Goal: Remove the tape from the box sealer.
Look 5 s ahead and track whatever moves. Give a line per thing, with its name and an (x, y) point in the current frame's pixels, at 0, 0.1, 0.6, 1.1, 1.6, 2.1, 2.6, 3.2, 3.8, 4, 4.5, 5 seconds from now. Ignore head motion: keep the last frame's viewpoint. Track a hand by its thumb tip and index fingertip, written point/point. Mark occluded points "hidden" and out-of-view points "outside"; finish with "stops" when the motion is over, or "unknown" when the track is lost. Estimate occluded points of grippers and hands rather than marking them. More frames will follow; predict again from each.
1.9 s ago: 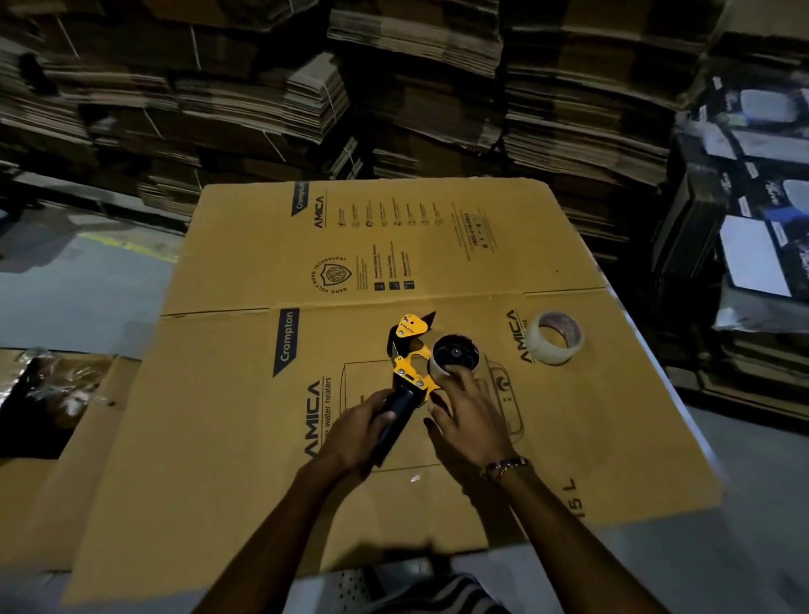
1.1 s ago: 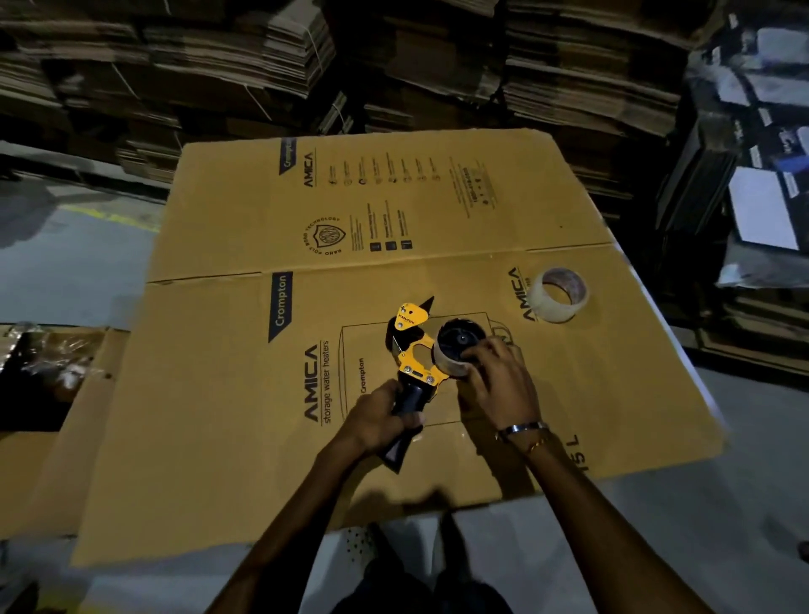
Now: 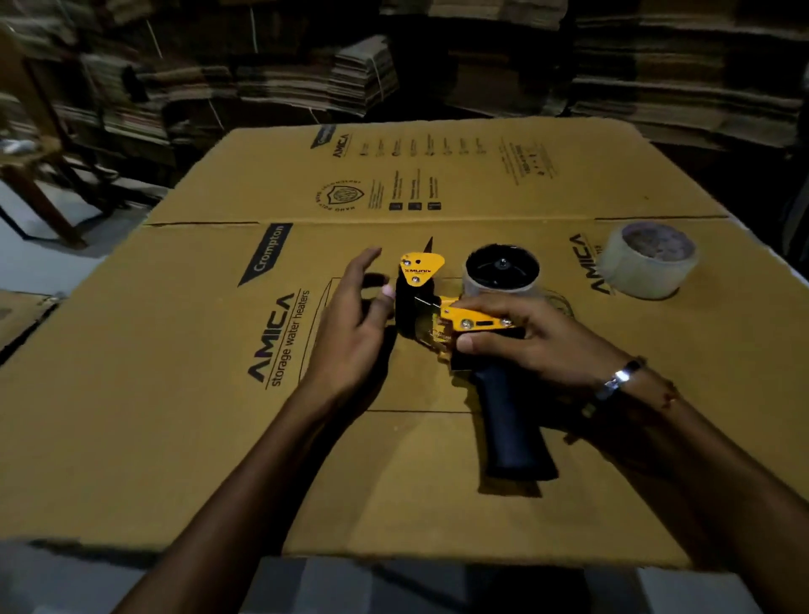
yellow and black tape dispenser: (470, 323) (467, 334) (440, 382) (434, 423) (388, 392) (381, 398) (372, 354) (368, 349) stops
nearly empty tape roll: (501, 276) (494, 283) (495, 359) (494, 386) (480, 399) (477, 409) (443, 392) (442, 400) (445, 404) (442, 407) (444, 405) (444, 401)
left hand: (390, 282)/(380, 241) (388, 279)/(379, 238) (381, 338)/(370, 299) (490, 489)/(426, 352) (401, 455)/(358, 318) (521, 473)/(413, 351) (457, 469)/(422, 333) (457, 470)/(437, 355) (454, 481)/(434, 354) (453, 476)/(439, 358) stops
right hand: (465, 345)/(445, 313) (471, 351)/(446, 317) (419, 405)/(408, 383) (510, 391)/(541, 323) (475, 439)/(507, 333) (503, 415)/(492, 386) (427, 448)/(450, 358) (431, 443)/(446, 357) (414, 453)/(436, 364) (410, 457)/(440, 366) (410, 449)/(442, 360) (410, 442)/(443, 357)

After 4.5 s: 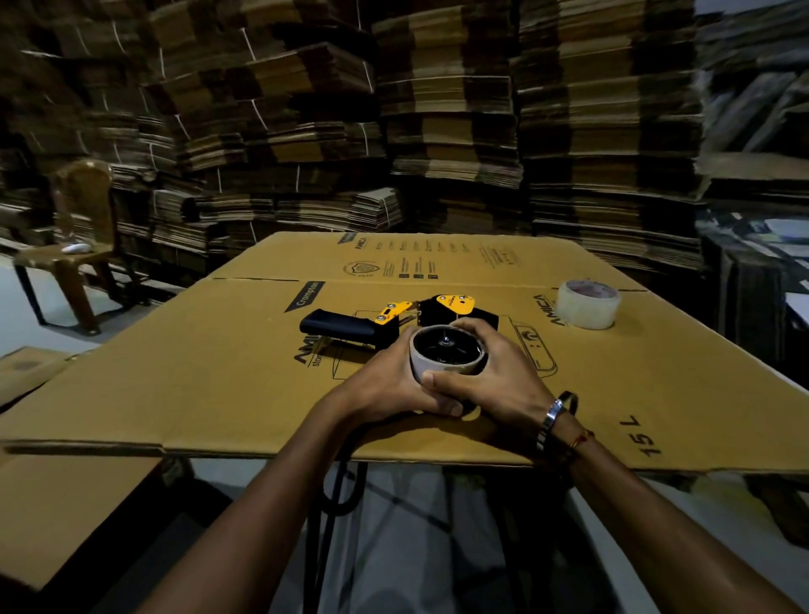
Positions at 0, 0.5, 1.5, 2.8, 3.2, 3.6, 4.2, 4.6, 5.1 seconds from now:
right hand: (424, 377)/(445, 327) (424, 377)/(446, 328) (432, 379)/(455, 327) (431, 374)/(461, 321) (431, 369)/(461, 319) (428, 375)/(460, 324) (434, 375)/(458, 322) (429, 363)/(463, 319) (430, 371)/(463, 314)

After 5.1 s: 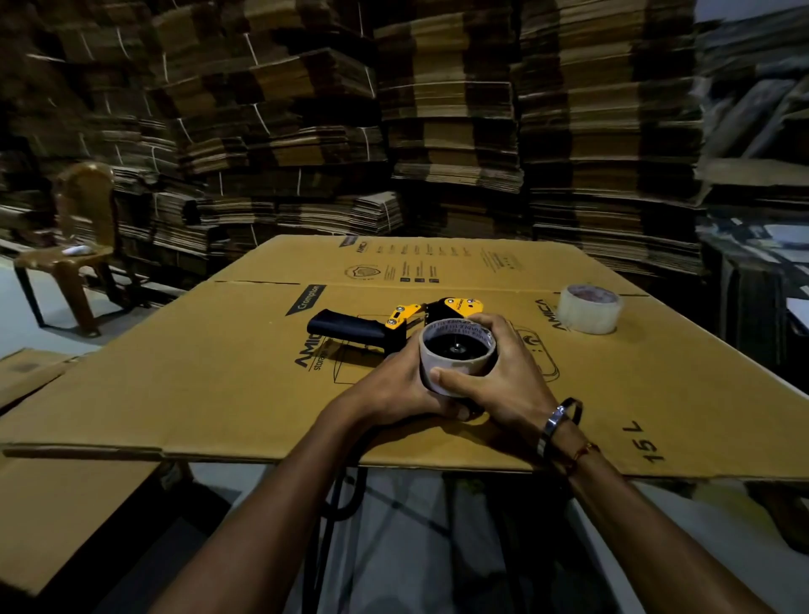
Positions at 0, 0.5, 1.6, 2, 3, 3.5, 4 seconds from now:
nearly empty tape roll: (458, 351) (458, 349) (459, 343) (457, 338) (514, 335) (499, 344) (509, 352)
left hand: (460, 412)/(452, 328) (461, 413)/(450, 325) (463, 412)/(452, 322) (471, 416)/(452, 325) (482, 404)/(448, 323) (425, 373)/(409, 311) (446, 368)/(405, 309)
right hand: (432, 376)/(465, 318) (433, 368)/(466, 315) (433, 370)/(468, 309) (425, 358)/(478, 306) (522, 328)/(514, 325) (493, 345)/(520, 318) (499, 363)/(529, 320)

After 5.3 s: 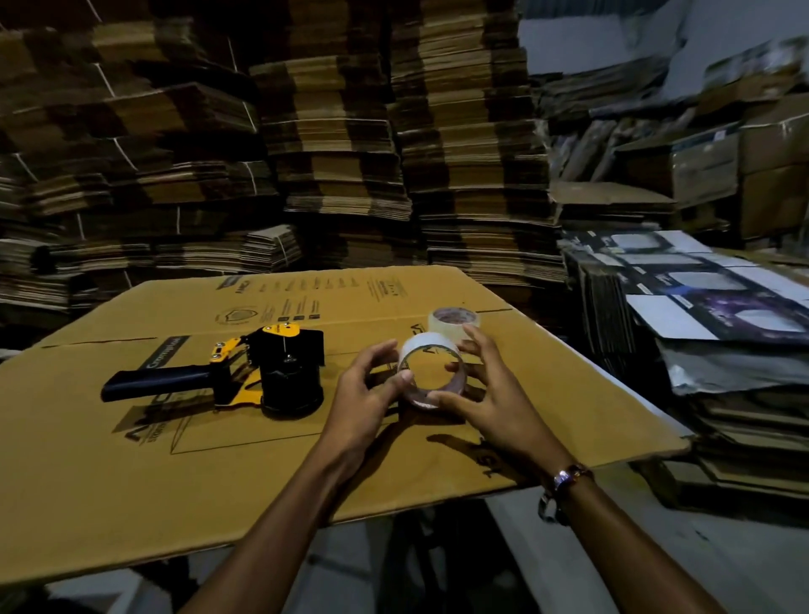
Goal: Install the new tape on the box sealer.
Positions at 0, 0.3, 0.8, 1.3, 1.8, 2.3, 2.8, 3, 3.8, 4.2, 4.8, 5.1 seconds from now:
nearly empty tape roll: (431, 370) (432, 370) (427, 365) (435, 376) (438, 395) stops
full clear tape roll: (453, 324) (453, 324) (453, 324) (453, 324) (453, 324) (453, 330) (467, 301) (459, 290) (302, 410) (297, 398) (312, 403) (312, 424)
left hand: (409, 372)/(400, 338) (406, 363)/(402, 348) (428, 374)/(411, 348) (437, 389)/(410, 372) (414, 341)/(411, 365) (406, 332)/(409, 341) (389, 325)/(399, 333) (372, 335)/(383, 338) (273, 420)/(279, 384) (263, 395)/(279, 377) (270, 404)/(279, 378) (279, 410)/(285, 387)
right hand: (429, 396)/(461, 324) (456, 370)/(457, 353) (473, 355)/(457, 364) (450, 375)/(456, 353) (476, 346)/(478, 351) (436, 334)/(485, 304) (447, 327)/(485, 276) (439, 329)/(477, 255) (324, 397)/(342, 345) (337, 408)/(341, 373) (351, 395)/(337, 378) (347, 377)/(324, 378)

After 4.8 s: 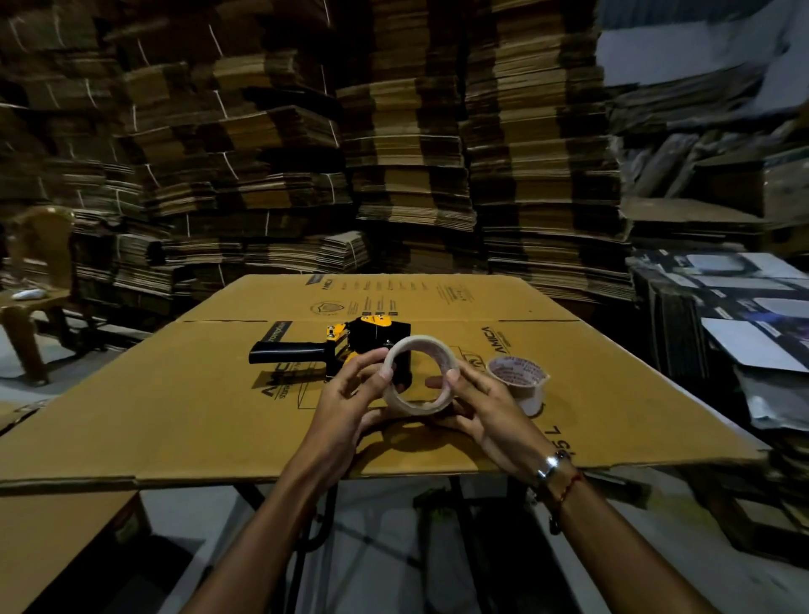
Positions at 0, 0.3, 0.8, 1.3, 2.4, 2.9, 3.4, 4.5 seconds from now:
full clear tape roll: (420, 376) (418, 393) (398, 376) (407, 374) (409, 378) (423, 392) (412, 385) (402, 387)
left hand: (390, 372)/(393, 354) (394, 378)/(395, 362) (364, 352)/(381, 359) (415, 378)/(399, 350) (403, 375)/(396, 361) (414, 399)/(406, 367) (408, 383)/(396, 363) (375, 373)/(395, 373)
right hand: (449, 373)/(435, 360) (446, 358)/(424, 359) (420, 396)/(423, 355) (429, 386)/(427, 359) (422, 388)/(436, 358) (459, 362)/(454, 376) (447, 364)/(441, 373) (444, 382)/(440, 385)

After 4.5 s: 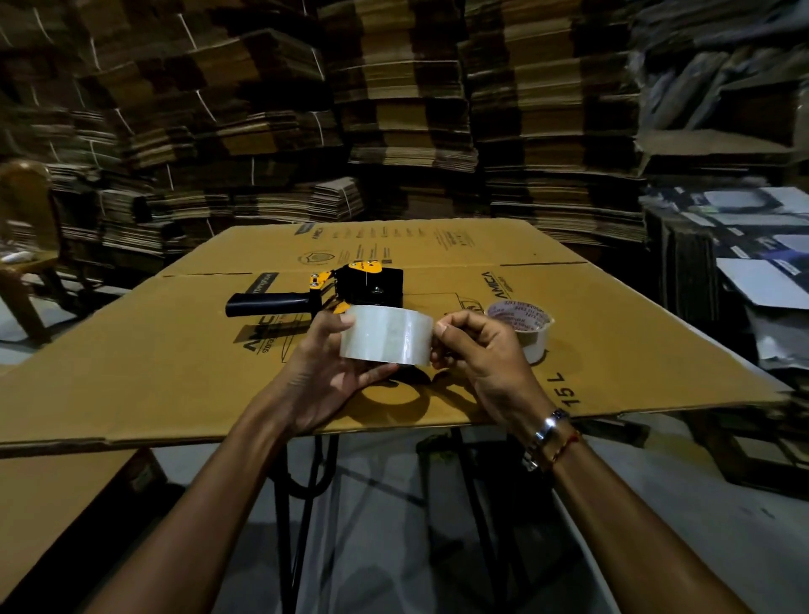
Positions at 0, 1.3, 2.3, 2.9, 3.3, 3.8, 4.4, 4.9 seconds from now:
full clear tape roll: (387, 335) (412, 327) (418, 330) (424, 329) (421, 332) (404, 329) (395, 321) (390, 321)
left hand: (356, 321)/(383, 322) (372, 329)/(378, 313) (369, 331)/(372, 330) (377, 333)/(373, 339) (389, 324)/(374, 340) (396, 334)/(402, 340) (400, 346)/(382, 357) (398, 345)/(381, 357)
right hand: (437, 329)/(433, 333) (441, 318)/(430, 306) (428, 325)/(419, 310) (454, 308)/(437, 305) (450, 310)/(434, 309) (450, 290)/(436, 295) (409, 326)/(412, 313) (408, 325)/(408, 315)

